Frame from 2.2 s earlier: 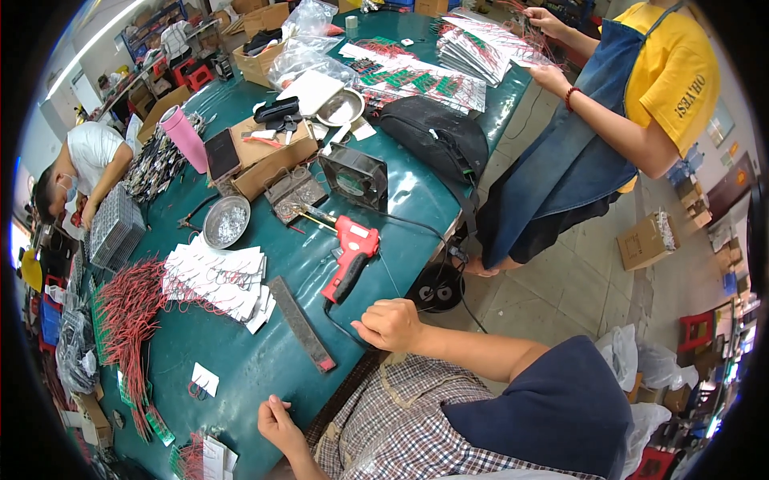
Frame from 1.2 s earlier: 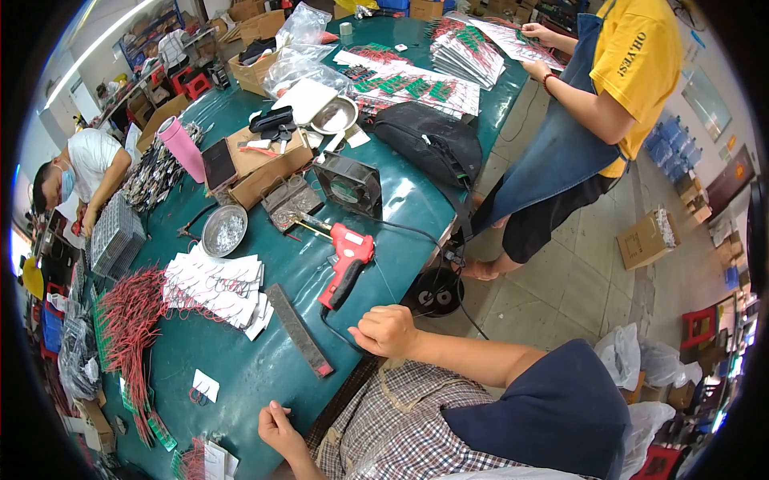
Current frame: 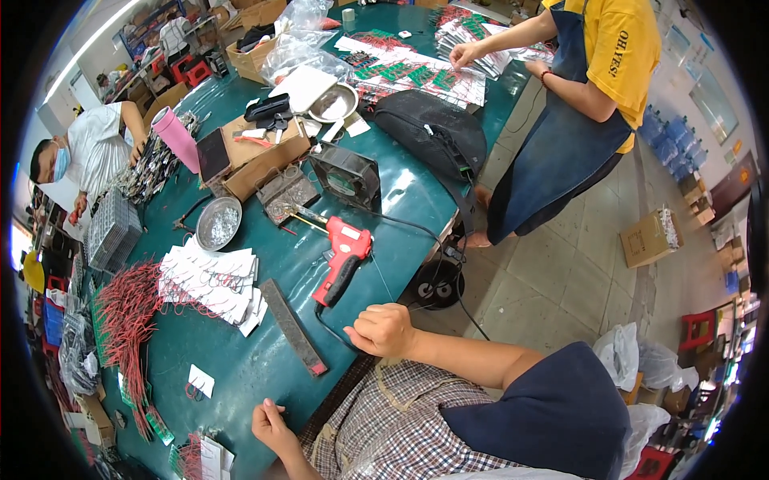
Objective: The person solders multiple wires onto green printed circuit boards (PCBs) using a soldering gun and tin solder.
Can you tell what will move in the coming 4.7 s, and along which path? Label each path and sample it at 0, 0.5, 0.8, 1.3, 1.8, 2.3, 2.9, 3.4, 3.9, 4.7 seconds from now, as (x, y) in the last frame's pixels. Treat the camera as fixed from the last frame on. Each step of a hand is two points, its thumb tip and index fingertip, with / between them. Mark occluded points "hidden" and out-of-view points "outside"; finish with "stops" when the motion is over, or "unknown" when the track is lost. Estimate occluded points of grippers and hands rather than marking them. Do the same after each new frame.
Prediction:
small green circuit board piece: (445, 79) (445, 79) (445, 79) (445, 79) (445, 79) (445, 79) (445, 79) (445, 79) (496, 74) (490, 71)

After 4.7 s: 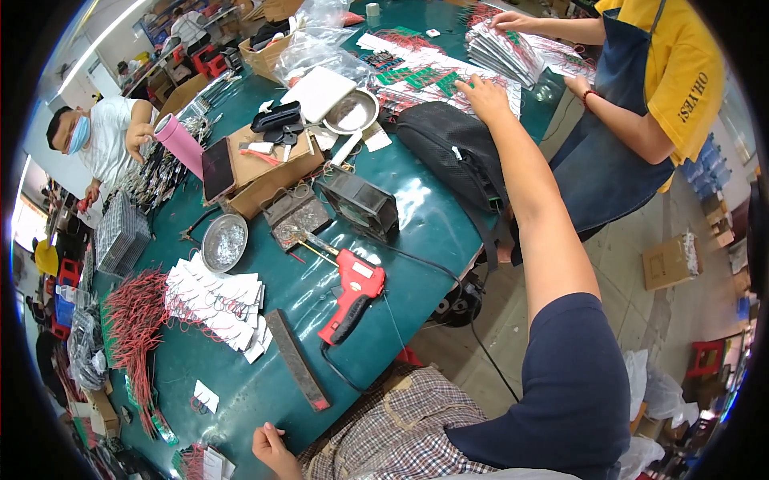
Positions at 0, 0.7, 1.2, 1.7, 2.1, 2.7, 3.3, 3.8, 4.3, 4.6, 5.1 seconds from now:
small green circuit board piece: (527, 84) (520, 80) (499, 86) (501, 76) (502, 69) (511, 74) stops
right hand: (470, 96)/(458, 86) (512, 79)/(517, 79) (497, 82)/(498, 80) (478, 85)/(483, 71) (504, 72)/(505, 71) (513, 80)/(520, 80) (513, 83)/(517, 81) (511, 84)/(517, 81) (510, 83)/(517, 82) (512, 83)/(518, 81) (515, 81)/(520, 78)

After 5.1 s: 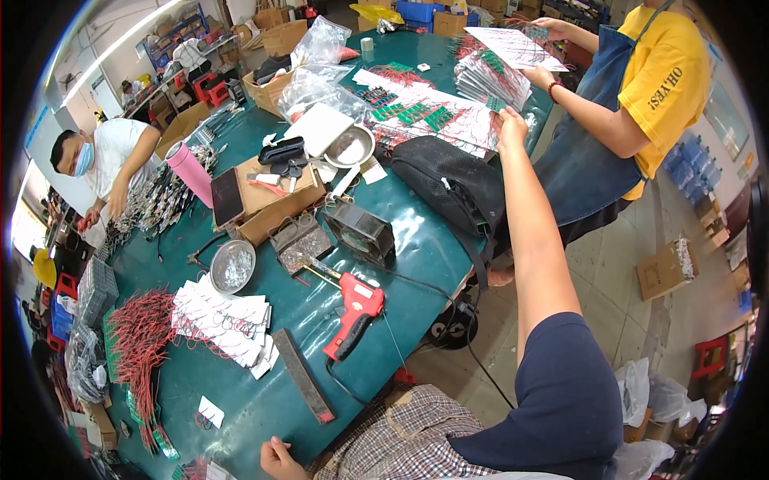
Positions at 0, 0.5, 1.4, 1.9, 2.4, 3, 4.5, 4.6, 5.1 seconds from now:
small green circuit board piece: (496, 106) (498, 104) (492, 111) (463, 126) stops
right hand: (500, 111)/(504, 107) (502, 110)/(505, 106) (502, 112)/(502, 109) (488, 148)/(486, 147) (417, 310)/(440, 322) (365, 356)/(387, 363) (355, 364)/(378, 370) stops

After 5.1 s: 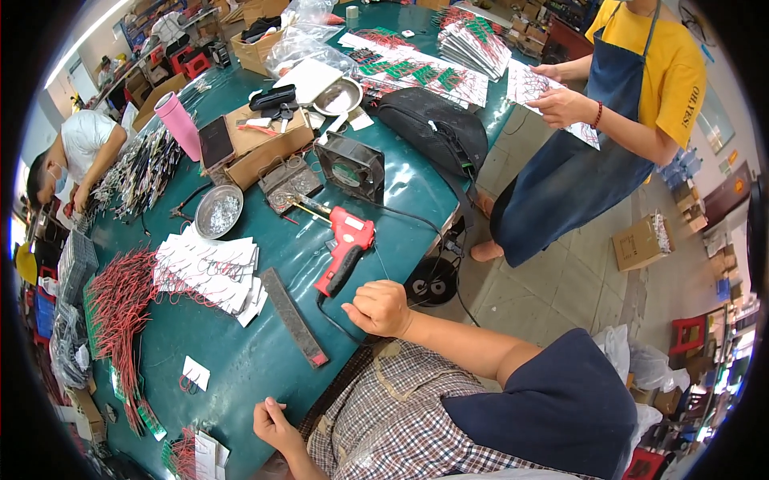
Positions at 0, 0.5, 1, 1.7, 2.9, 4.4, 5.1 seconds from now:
right hand: (346, 305)/(370, 311) (345, 307)/(370, 312) (345, 307)/(370, 313) (344, 308)/(368, 312) (528, 123)/(533, 120) (406, 203)/(407, 211) (394, 252)/(392, 263)

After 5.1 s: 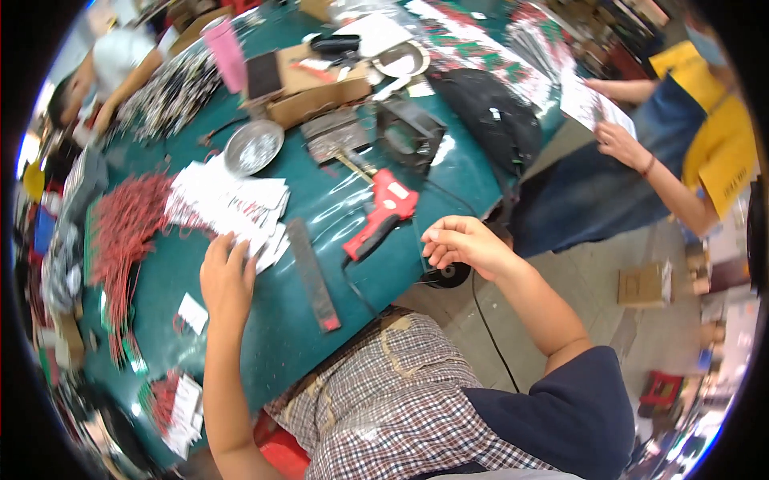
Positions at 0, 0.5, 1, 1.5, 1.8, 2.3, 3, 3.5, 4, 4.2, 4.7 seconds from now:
large white panel with looped wires and a green board: (596, 110) (596, 110) (596, 110) (591, 109) (544, 127) (306, 246) (254, 323) (255, 322) (250, 335) (243, 332) (243, 332)
green circuit board strip with red wires: (106, 310) (106, 310) (106, 310) (106, 310) (106, 310) (106, 310) (106, 310) (106, 293) (156, 391) (297, 385) (310, 366)
left hand: (248, 260)/(242, 244) (258, 287)/(254, 271) (262, 309)/(258, 291) (285, 311)/(283, 290) (345, 288)/(347, 269) (252, 295)/(262, 273) (178, 368)/(189, 375) (112, 311)/(103, 311) (142, 387)/(140, 375) (283, 398)/(283, 390) (299, 384)/(287, 389)
right hand: (438, 230)/(431, 240) (612, 168)/(602, 169) (635, 161)/(626, 154) (602, 153)/(600, 141) (554, 193)/(548, 173) (424, 378)/(402, 370) (341, 345)/(315, 337) (352, 352)/(324, 341) (347, 350)/(320, 319) (350, 345)/(336, 307) (349, 325)/(351, 306)

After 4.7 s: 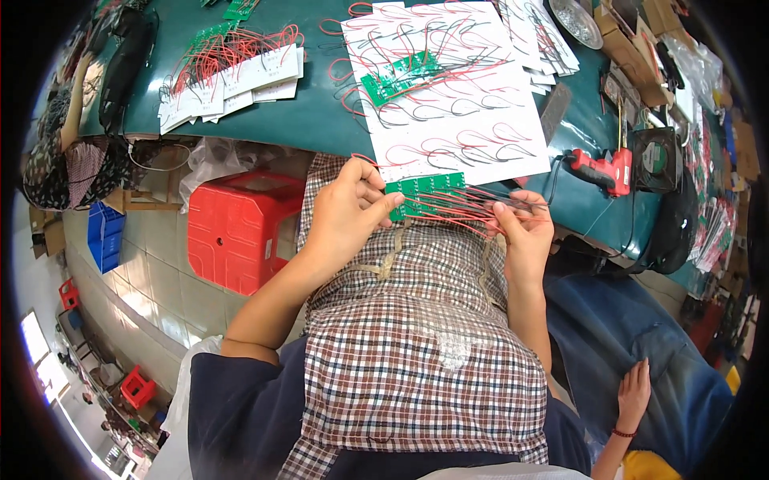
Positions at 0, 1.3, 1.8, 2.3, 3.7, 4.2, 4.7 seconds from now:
large white panel with looped wires and a green board: (442, 94) (444, 102) (454, 107) (462, 92) (722, 298) stops
green circuit board strip with red wires: (425, 196) (368, 1) (300, 84) (222, 94) outside outside outside
left hand: (397, 199)/(376, 190) (343, 1)/(334, 0) (265, 110)/(259, 100) (203, 138)/(203, 128) outside outside (492, 48)/(503, 35)
right hand: (500, 206)/(515, 195) (523, 175)/(522, 164) (470, 208)/(455, 207) (486, 146)/(464, 152) (641, 238)/(630, 228) (533, 197)/(523, 169) (524, 195)/(514, 176)

